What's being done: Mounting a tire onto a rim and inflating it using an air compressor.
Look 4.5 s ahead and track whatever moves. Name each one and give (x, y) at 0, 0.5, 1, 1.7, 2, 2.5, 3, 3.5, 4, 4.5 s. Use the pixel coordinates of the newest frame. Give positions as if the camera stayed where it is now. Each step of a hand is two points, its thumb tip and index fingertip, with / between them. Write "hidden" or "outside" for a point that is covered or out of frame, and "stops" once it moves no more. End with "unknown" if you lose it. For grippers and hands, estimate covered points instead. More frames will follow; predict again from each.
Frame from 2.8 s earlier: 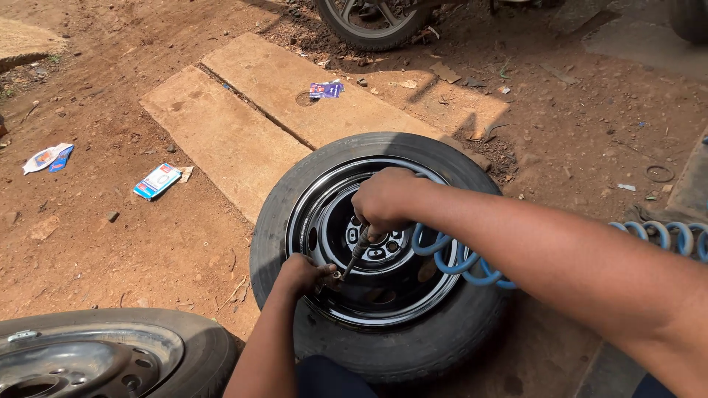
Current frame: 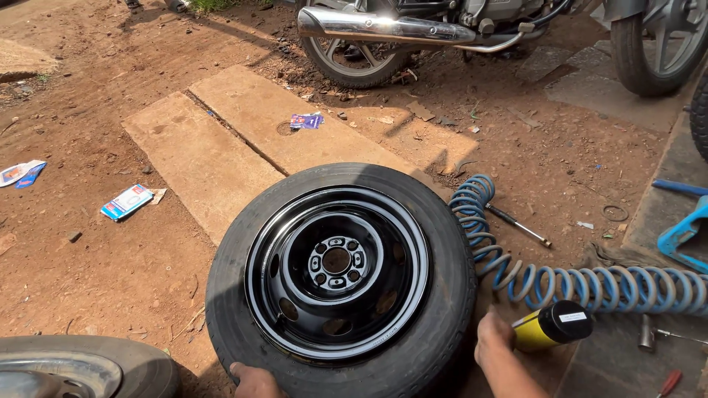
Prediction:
tire on glossy black steel rim: hidden (365, 259) (365, 162) (306, 73) (307, 61) (368, 95) (455, 134) (420, 115) outside (298, 43)
right hand: (490, 302)/(490, 316) (494, 288)/(460, 289) (428, 134)/(433, 146) (313, 9)/outside (305, 29)/(333, 12) (438, 97)/(475, 95) (521, 51)/(536, 36) (447, 47)/(457, 35) (392, 64)/(414, 61) (362, 78)/(381, 82)

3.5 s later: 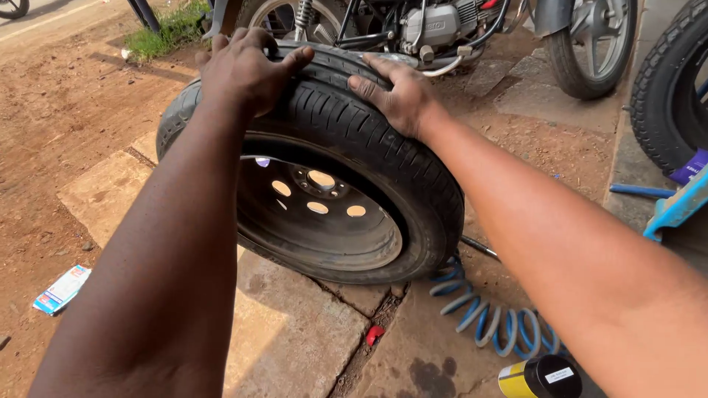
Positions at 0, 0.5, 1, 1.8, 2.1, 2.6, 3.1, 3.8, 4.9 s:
tire on glossy black steel rim: (315, 171) (249, 163) (225, 179) (212, 176) (208, 200) (205, 179) (215, 187) (194, 190) (185, 202)
left hand: (310, 60)/(270, 51) (226, 89)/(191, 84) (237, 98)/(238, 98) (242, 94)/(243, 116) (247, 94)/(248, 118) (240, 99)/(243, 117) (221, 114)/(228, 137) (212, 108)/(212, 137) (143, 139)/(159, 173)
right hand: (351, 80)/(372, 52) (286, 104)/(323, 85) (262, 110)/(293, 105) (256, 99)/(289, 130) (275, 126)/(302, 145) (260, 110)/(286, 138) (237, 116)/(272, 130) (232, 122)/(275, 146) unknown

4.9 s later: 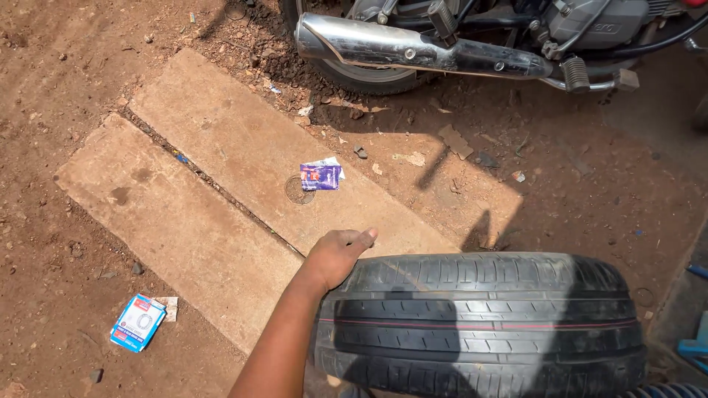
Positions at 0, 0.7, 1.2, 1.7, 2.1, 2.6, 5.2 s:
tire on glossy black steel rim: (476, 323) (438, 303) (419, 240) (434, 240) (426, 241) (413, 231) (400, 375)
left hand: (380, 234)/(374, 250) (491, 221)/(433, 235) (374, 154)/(357, 162) (390, 168)/(368, 167) (368, 165)/(345, 174) (359, 170)/(334, 177) unknown

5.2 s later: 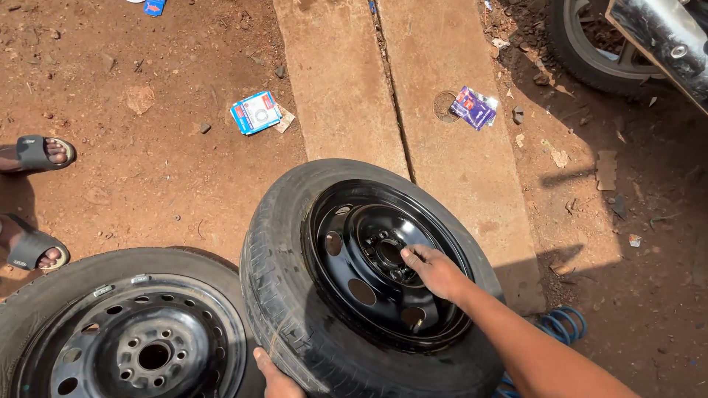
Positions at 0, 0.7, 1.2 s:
tire on glossy black steel rim: (371, 276) (350, 291) (283, 325)
right hand: (405, 254)/(411, 250) (374, 237)/(386, 255) (311, 282)/(326, 306)

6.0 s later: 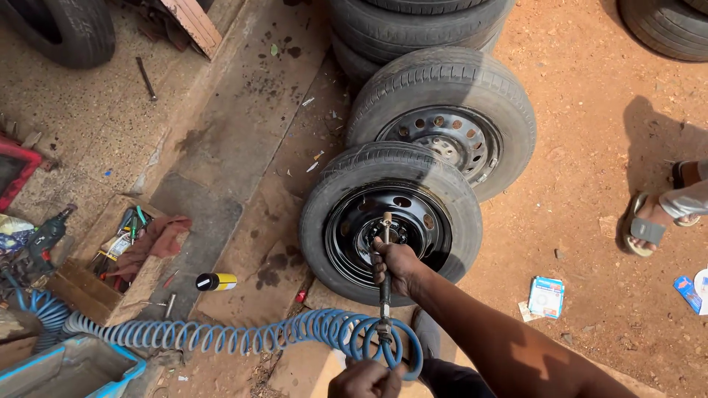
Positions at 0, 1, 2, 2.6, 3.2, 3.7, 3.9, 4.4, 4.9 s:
blue coiled air hose with metal inflator: (382, 332) (406, 273) (403, 267) (402, 269) (405, 266) stops
right hand: (377, 240)/(374, 251) (382, 214)/(383, 207) (377, 215)/(381, 201) (375, 219)/(378, 191) (383, 220)/(361, 176) stops

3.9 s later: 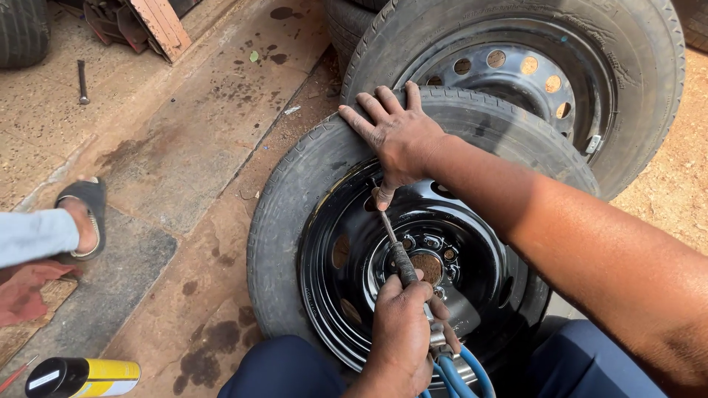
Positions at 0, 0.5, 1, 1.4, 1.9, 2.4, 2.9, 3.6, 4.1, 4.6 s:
blue coiled air hose with metal inflator: (437, 335) (439, 341) (443, 344) (433, 347) (434, 347) (420, 316) (421, 321) (414, 346) (408, 338) (408, 335)
left hand: (426, 285)/(428, 279) (428, 280)/(421, 276) (427, 276)/(426, 278) (403, 261)/(418, 270) (405, 261)/(420, 269) (405, 263)/(419, 278) (408, 264)/(421, 276) (402, 262)/(409, 273) (399, 256)/(406, 264) (399, 249)/(408, 261)
right hand: (385, 219)/(339, 109) (383, 218)/(339, 116) (384, 220)/(339, 118) (378, 214)/(344, 142) (379, 219)/(340, 114) (374, 219)/(338, 117) (388, 224)/(340, 114) (379, 219)/(347, 112) (378, 210)/(351, 109) (377, 207)/(348, 111)

